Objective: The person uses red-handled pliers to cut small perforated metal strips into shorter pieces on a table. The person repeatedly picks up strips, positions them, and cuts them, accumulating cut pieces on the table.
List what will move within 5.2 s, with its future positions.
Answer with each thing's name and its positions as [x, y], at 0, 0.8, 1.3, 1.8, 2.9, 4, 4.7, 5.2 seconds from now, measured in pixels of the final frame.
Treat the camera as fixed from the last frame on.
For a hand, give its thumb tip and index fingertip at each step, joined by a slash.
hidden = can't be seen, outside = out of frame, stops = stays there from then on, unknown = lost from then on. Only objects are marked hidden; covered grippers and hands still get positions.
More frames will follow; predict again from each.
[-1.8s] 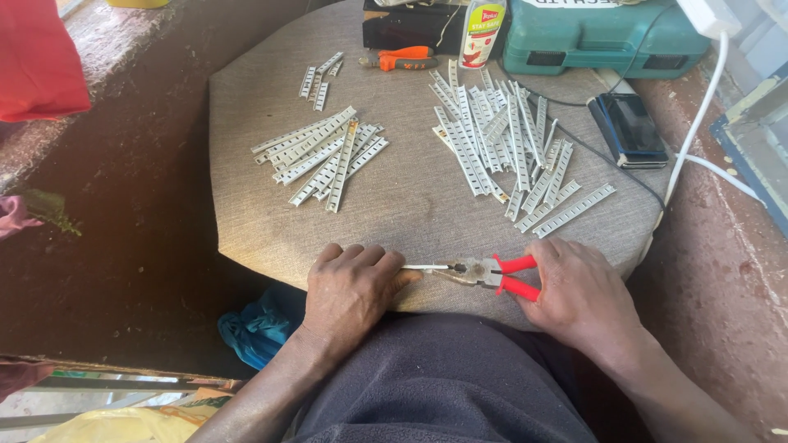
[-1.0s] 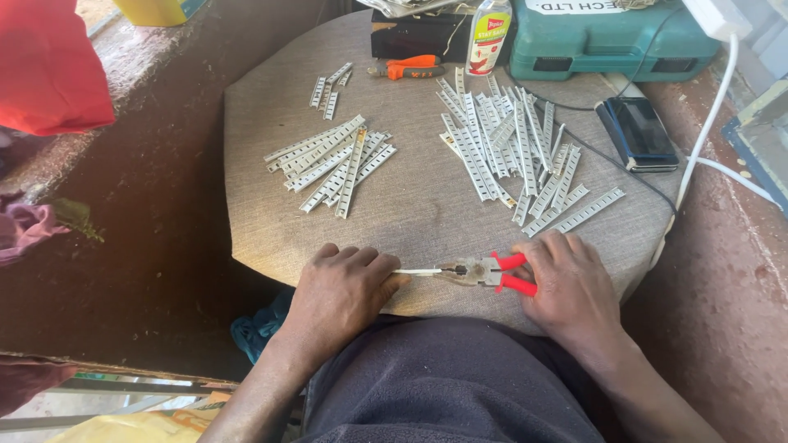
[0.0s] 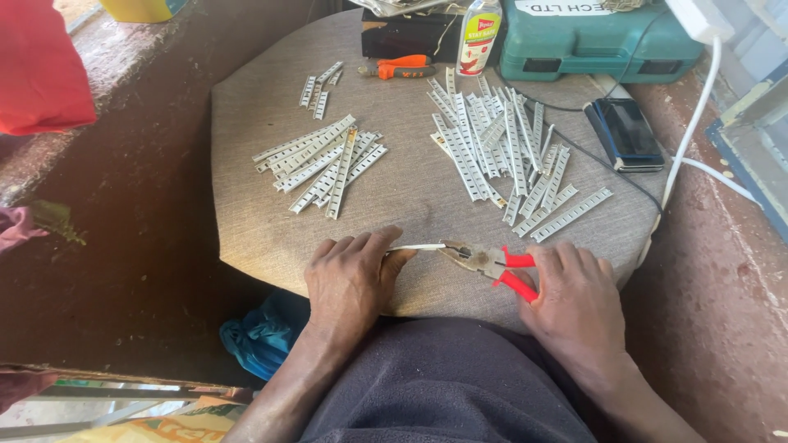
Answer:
red-handled pliers: [494, 265] [510, 258] [481, 249] [473, 256] [463, 260] [452, 280] [455, 281] [488, 295]
white perforated metal strip: [394, 249] [352, 222] [355, 223] [347, 228] [353, 244] hidden [341, 171] [341, 171]
left hand: [416, 250]/[397, 233] [356, 227]/[367, 237] [342, 209]/[362, 200] [338, 211]/[357, 196] [338, 219]/[356, 200] [373, 172]/[371, 170] [346, 179]/[406, 162] [467, 206]/[454, 217]
right hand: [523, 287]/[533, 257] [539, 266]/[528, 227] [477, 261]/[487, 223] [473, 262]/[483, 232] [459, 264]/[497, 276] [462, 277]/[493, 280] [466, 277]/[498, 283] [481, 273]/[509, 286]

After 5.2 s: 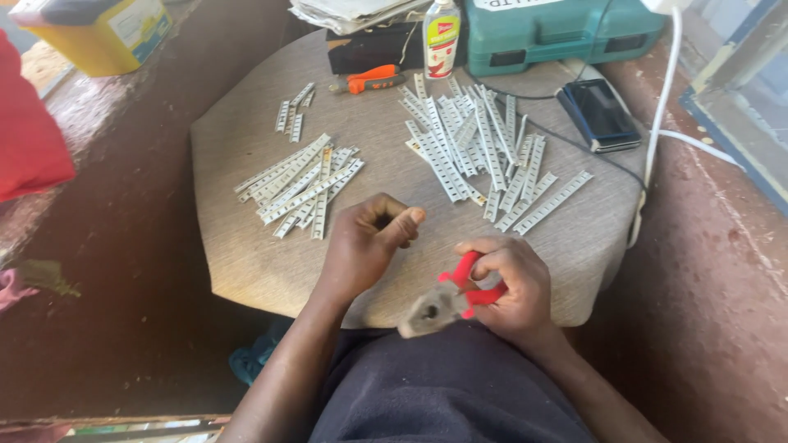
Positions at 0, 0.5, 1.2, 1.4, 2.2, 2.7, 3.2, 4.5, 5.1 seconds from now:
red-handled pliers: [456, 297] [572, 216] [559, 209] [551, 206] [551, 206] [509, 201] [477, 195] [459, 223] [456, 228]
long white perforated metal strip: [446, 162] [443, 168] [438, 174] [436, 172] [413, 152] [401, 206] [382, 237] [373, 219] [372, 231]
left hand: [425, 212]/[416, 224] [437, 181]/[451, 180] [443, 184]/[421, 190] [433, 182]/[418, 182] [412, 184]/[406, 184] [391, 229]/[384, 213] [368, 241]/[377, 238] [356, 224]/[353, 263] [367, 239]/[350, 258]
right hand: [446, 276]/[475, 285] [532, 221]/[509, 234] [515, 225]/[504, 234] [507, 229]/[502, 234] [506, 230]/[502, 236] [480, 241]/[484, 239] [465, 244]/[471, 236] [463, 268]/[461, 257] [465, 267]/[456, 243]

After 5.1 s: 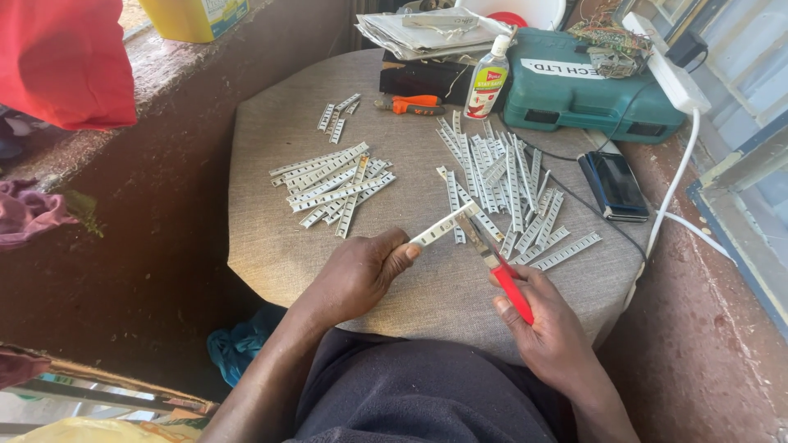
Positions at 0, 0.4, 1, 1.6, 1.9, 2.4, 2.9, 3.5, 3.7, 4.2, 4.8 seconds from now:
red-handled pliers: [494, 261] [495, 274] [495, 269] [489, 276] [485, 274] [482, 279] [496, 277] [486, 282] [485, 284] [495, 278] [483, 289]
long white perforated metal strip: [411, 246] [418, 259] [419, 253] [414, 271] [413, 272] [411, 269] [404, 273] [397, 268] [400, 268] [389, 243] [355, 207]
left hand: [416, 252]/[392, 266] [436, 259]/[426, 282] [441, 255]/[422, 265] [430, 256]/[423, 291] [431, 257]/[419, 292] [430, 264]/[422, 289] [434, 274]/[418, 288] [433, 269]/[404, 279] [428, 269]/[411, 290] [408, 248]/[391, 257] [303, 172]/[361, 182]
right hand: [498, 298]/[488, 274] [501, 302]/[490, 286] [500, 304]/[489, 294] [496, 310]/[483, 284] [493, 315]/[480, 277] [490, 321]/[476, 280] [501, 312]/[483, 300] [492, 329]/[481, 320] [496, 331]/[483, 300] [504, 318]/[494, 283] [492, 335]/[478, 289]

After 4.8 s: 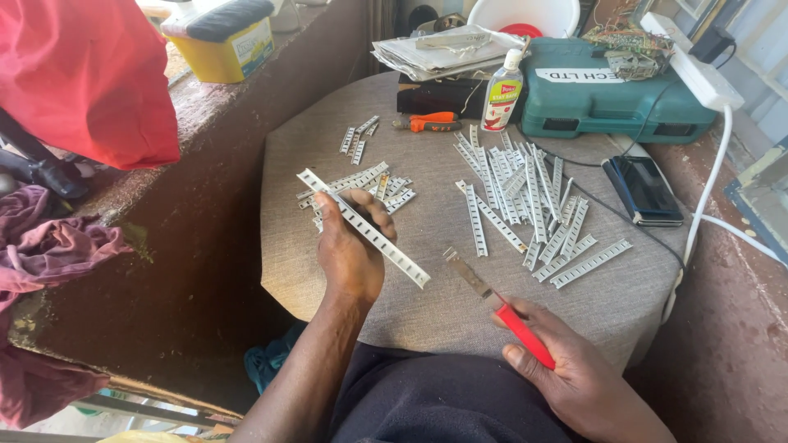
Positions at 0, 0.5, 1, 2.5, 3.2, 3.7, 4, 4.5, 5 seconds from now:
red-handled pliers: [496, 303] [463, 300] [451, 292] [441, 291] [463, 274] [454, 274] [458, 276] [455, 274] [458, 283]
long white perforated metal strip: [364, 228] [348, 200] [347, 174] [327, 171] [313, 168] [316, 173] [317, 173] [316, 178] [318, 184]
left hand: [314, 197]/[369, 203] [297, 170]/[353, 177] [300, 138]/[360, 149] [275, 129]/[329, 158] [266, 129]/[310, 153] [267, 140]/[313, 159] [266, 140]/[313, 157] [267, 146]/[311, 164] [277, 156]/[323, 173]
right hand: [507, 350]/[492, 303] [476, 350]/[456, 312] [464, 345]/[442, 332] [453, 340]/[438, 336] [469, 319]/[469, 270] [465, 308]/[462, 272] [469, 308]/[465, 273] [465, 309]/[462, 271] [468, 318]/[488, 256]

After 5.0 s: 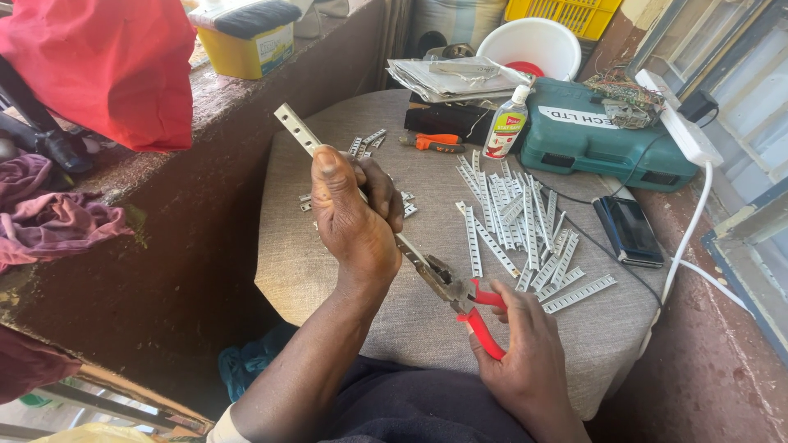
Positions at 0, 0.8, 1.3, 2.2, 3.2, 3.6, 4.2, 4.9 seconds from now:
red-handled pliers: [463, 303] [460, 308] [447, 294] [446, 296] [439, 307] [448, 298] [505, 295] [491, 272]
long white perforated metal strip: [357, 191] [356, 186] [350, 188] [356, 190] [369, 194] [361, 193] [421, 245] [435, 252]
left hand: [324, 159]/[361, 180] [322, 147]/[358, 176] [316, 145]/[346, 176] [322, 156]/[359, 177] [344, 162]/[377, 187] [341, 167]/[372, 182] [401, 194]/[429, 213] [389, 185]/[427, 208]
right hand: [469, 338]/[495, 279] [470, 353]/[481, 298] [449, 331]/[475, 273] [460, 327]/[483, 267] [454, 351]/[458, 300] [460, 337]/[488, 281] [484, 336]/[474, 328] [456, 313]/[453, 337]

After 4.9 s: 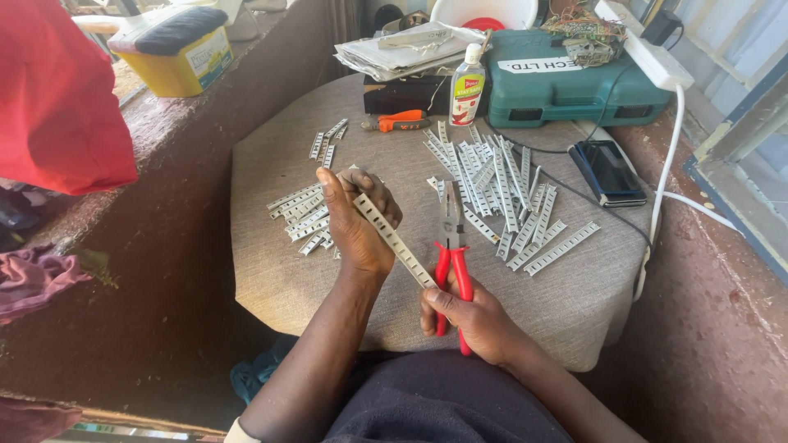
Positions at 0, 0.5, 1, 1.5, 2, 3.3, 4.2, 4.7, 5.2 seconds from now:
red-handled pliers: [453, 242] [460, 242] [465, 260] [465, 239] [441, 237] [459, 235] [507, 224] [515, 225] [508, 226]
long white perforated metal strip: [389, 234] [408, 242] [423, 237] [406, 259] [402, 265] [402, 259] [415, 239] [425, 238] [389, 242]
left hand: [322, 176]/[369, 192] [368, 178]/[405, 214] [373, 192]/[423, 215] [341, 194]/[388, 225] [335, 201]/[383, 228] [343, 197]/[391, 211] [383, 199]/[399, 191] [415, 225]/[420, 204] [390, 216]/[419, 205]
right hand: [425, 291]/[426, 314] [432, 289]/[422, 284] [446, 288]/[445, 272] [435, 282]/[433, 270] [418, 278]/[417, 278] [431, 289]/[427, 273] [466, 266]/[461, 252] [477, 263]/[470, 250] [469, 271]/[463, 255]

